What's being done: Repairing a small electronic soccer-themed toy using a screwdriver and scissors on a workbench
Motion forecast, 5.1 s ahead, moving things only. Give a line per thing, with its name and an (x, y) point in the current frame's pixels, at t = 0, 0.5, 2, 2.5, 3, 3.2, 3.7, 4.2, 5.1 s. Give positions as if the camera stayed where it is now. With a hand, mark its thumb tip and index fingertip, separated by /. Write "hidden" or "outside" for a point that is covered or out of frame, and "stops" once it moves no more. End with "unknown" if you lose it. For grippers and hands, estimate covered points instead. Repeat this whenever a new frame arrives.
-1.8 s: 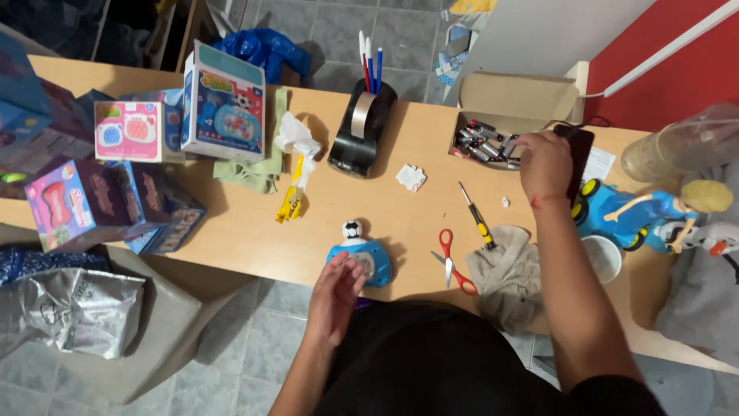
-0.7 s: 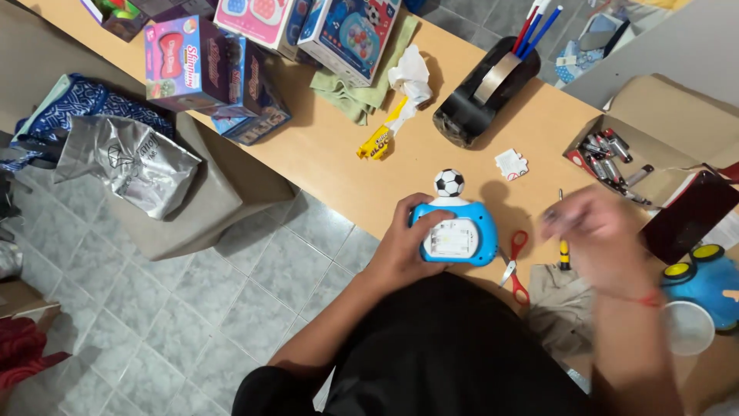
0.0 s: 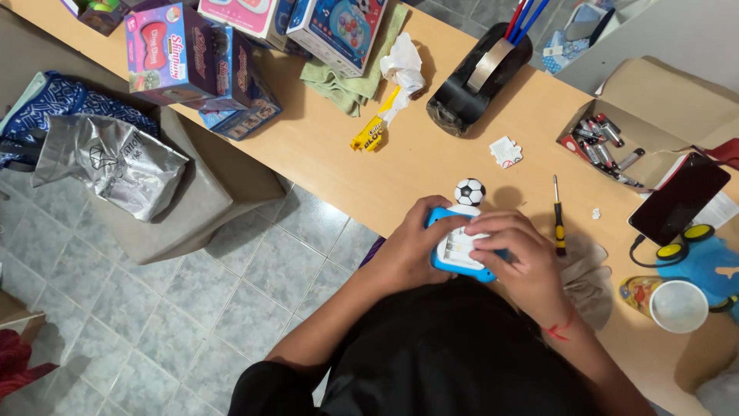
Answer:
blue soccer-themed pop-it game toy: (464, 245) (467, 244) (512, 246) (495, 285) (502, 272) (504, 268) (499, 282) (499, 288) (498, 297)
black and silver battery: hidden hidden (528, 239) (540, 253) (552, 266) (551, 272) (519, 263) hidden hidden
left hand: (452, 273)/(468, 219) (449, 274)/(468, 220) (495, 270)/(517, 222) (480, 310)/(503, 253) (475, 297)/(509, 248) (485, 303)/(511, 243) (488, 307)/(506, 259) (486, 308)/(505, 260) (491, 318)/(509, 270)
right hand: (464, 252)/(474, 247) (457, 240)/(462, 239) (515, 246)/(504, 240) (490, 277)/(484, 261) (544, 271)/(577, 265) (548, 275)/(572, 274) (510, 270)/(521, 263) (504, 274)/(508, 267) (506, 285)/(502, 280)

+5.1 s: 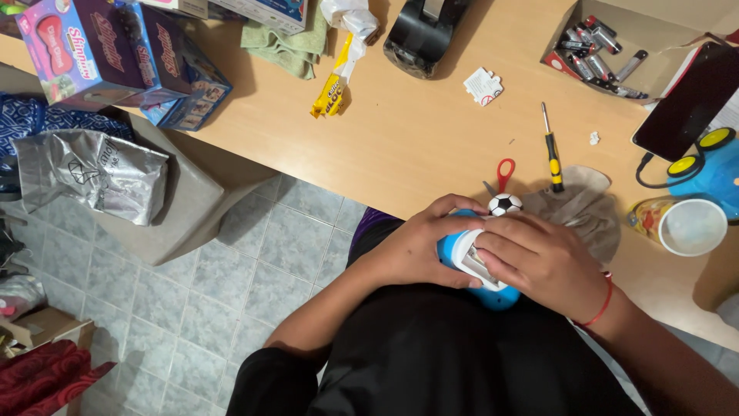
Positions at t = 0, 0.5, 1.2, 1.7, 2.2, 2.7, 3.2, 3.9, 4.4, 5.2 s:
blue soccer-themed pop-it game toy: (478, 260) (482, 253) (464, 217) (496, 182) (508, 173) (514, 172) (518, 182) (518, 174) (514, 178) (451, 191)
black and silver battery: hidden (486, 246) (456, 211) (493, 176) (503, 169) (509, 171) (520, 189) (518, 184) (511, 193) (438, 181)
black and silver battery: hidden hidden hidden hidden (637, 110) (623, 228) (552, 209) (534, 193) (523, 204) (441, 188)
left hand: (474, 283)/(487, 229) (477, 285)/(488, 222) (452, 208)/(454, 197) (488, 173)/(489, 163) (492, 171)/(491, 152) (486, 181)/(463, 137) (494, 207)/(460, 152) (494, 213)/(421, 122) (490, 218)/(415, 129) (425, 186)/(417, 156)
right hand: (483, 248)/(479, 243) (504, 239)/(505, 236) (600, 81)/(597, 80) (655, 82)/(648, 74) (660, 104)/(649, 91) (630, 242)/(645, 240) (560, 216)/(582, 200) (551, 183)/(563, 171) (539, 220)/(545, 192) (624, 57)/(608, 49)

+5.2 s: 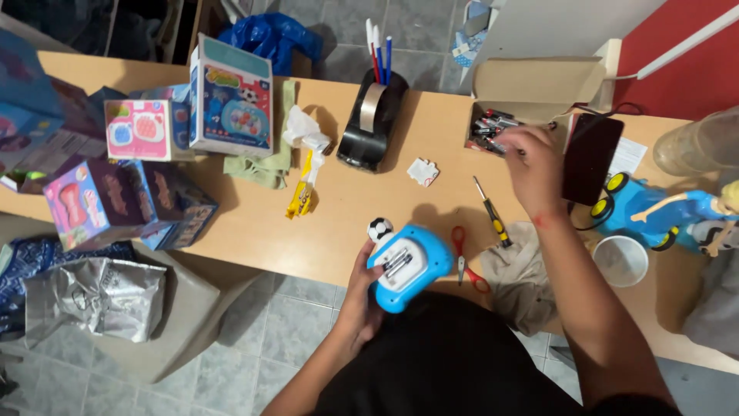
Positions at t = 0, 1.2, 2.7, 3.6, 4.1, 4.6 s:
blue soccer-themed pop-it game toy: (408, 267) (432, 229) (417, 274) (422, 283) (431, 312) (411, 296)
black and silver battery: (395, 260) (416, 227) (421, 280) (436, 284) hidden hidden
black and silver battery: (398, 266) (418, 233) (428, 281) (442, 284) hidden hidden
left hand: (382, 268)/(376, 241) (407, 224)/(405, 203) (422, 309)/(393, 239) (418, 320)/(389, 259) (387, 328)/(379, 270) (380, 300)/(385, 262)
right hand: (511, 143)/(497, 140) (492, 154)/(495, 156) (432, 302)/(450, 246) (417, 335)/(448, 272) (458, 345)/(433, 271) (446, 296)/(420, 270)

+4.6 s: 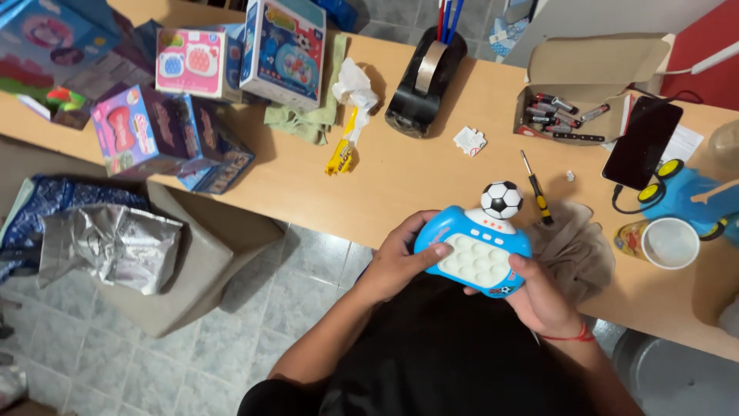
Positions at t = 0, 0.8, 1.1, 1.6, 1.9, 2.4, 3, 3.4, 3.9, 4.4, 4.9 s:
blue soccer-themed pop-it game toy: (473, 251) (412, 213) (394, 204) (379, 206) (379, 202) (382, 198) (382, 200) (378, 198) (373, 197) (369, 198) (375, 206)
left hand: (445, 249)/(449, 216) (392, 212)/(391, 187) (373, 193)/(375, 184) (371, 185)/(369, 180) (375, 181)/(372, 177) (371, 168)/(373, 168) (368, 170)/(372, 171) (366, 170)/(370, 170) (365, 167)/(369, 169) (366, 170)/(367, 174) (373, 175)/(374, 180)
right hand: (512, 253)/(480, 228) (427, 206)/(445, 191) (413, 196)/(427, 181) (403, 201)/(412, 186) (399, 196)/(409, 182) (391, 189)/(407, 182) (391, 191)/(405, 185) (401, 184)/(406, 183) (403, 173)/(392, 175) (388, 163)/(372, 175) (408, 179)/(391, 197)

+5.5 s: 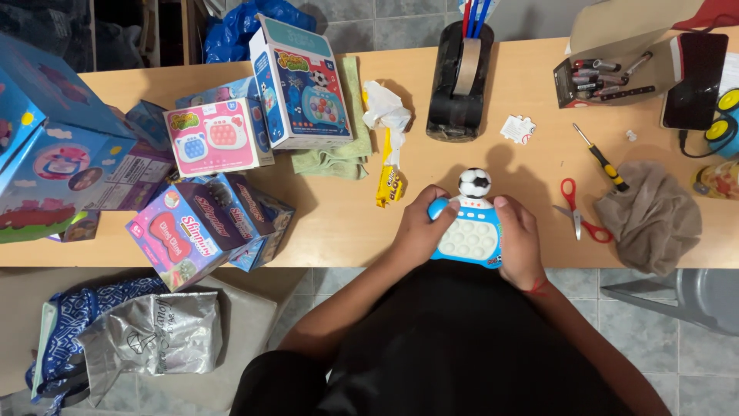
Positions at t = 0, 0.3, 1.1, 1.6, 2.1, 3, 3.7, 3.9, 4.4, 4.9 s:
blue soccer-themed pop-it game toy: (466, 231) (467, 231) (465, 226) (470, 227) (469, 228) (468, 228) (469, 228) (469, 228) (475, 218) (472, 248)
left hand: (455, 203)/(451, 200) (455, 202)/(450, 200) (454, 198)/(450, 197) (463, 203)/(454, 200) (460, 204)/(452, 203) (459, 205)/(451, 203) (459, 203)/(453, 200) (457, 202)/(452, 200) (461, 202)/(449, 175) (434, 240)/(477, 180)
right hand: (495, 197)/(479, 208) (496, 198)/(482, 211) (486, 199)/(479, 198) (472, 216)/(484, 200) (470, 216)/(481, 201) (472, 215)/(481, 201) (475, 214)/(484, 201) (476, 215)/(484, 199) (491, 211)/(503, 192) (495, 285)/(497, 228)

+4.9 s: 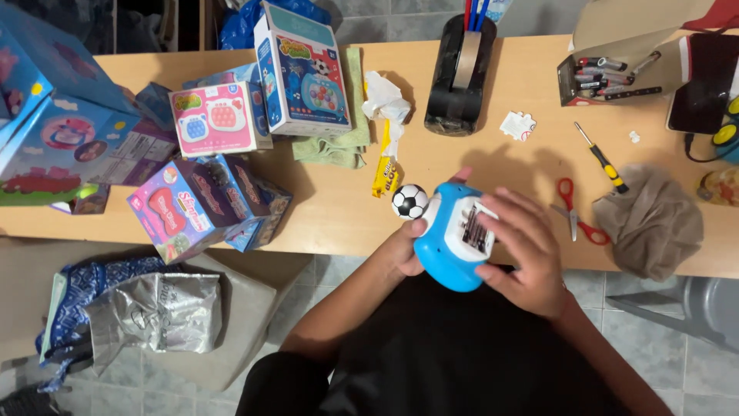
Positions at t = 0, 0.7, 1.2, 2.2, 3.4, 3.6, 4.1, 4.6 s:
blue soccer-themed pop-it game toy: (455, 236) (551, 265) (620, 273) (656, 273) (648, 232) (645, 236) (616, 234) (620, 233)
black and silver battery: (472, 226) (568, 257) (643, 271) (678, 265) hidden hidden hidden hidden
black and silver battery: (478, 230) (575, 259) (650, 272) (687, 265) hidden hidden hidden hidden
black and silver battery: (484, 233) (582, 261) (657, 272) (696, 265) hidden hidden hidden hidden
left hand: (418, 225)/(468, 171) (522, 272)/(546, 188) (611, 303)/(591, 194) (656, 303)/(626, 187) (656, 237)/(603, 208) (660, 235)/(620, 200) (615, 225)/(586, 200) (616, 224)/(585, 201)
right hand: (473, 272)/(479, 215) (578, 286)/(578, 267) (635, 315)/(658, 242) (681, 320)/(676, 267) (659, 232)/(665, 186) (646, 245)/(654, 196) (628, 240)/(631, 193) (646, 242)/(636, 196)

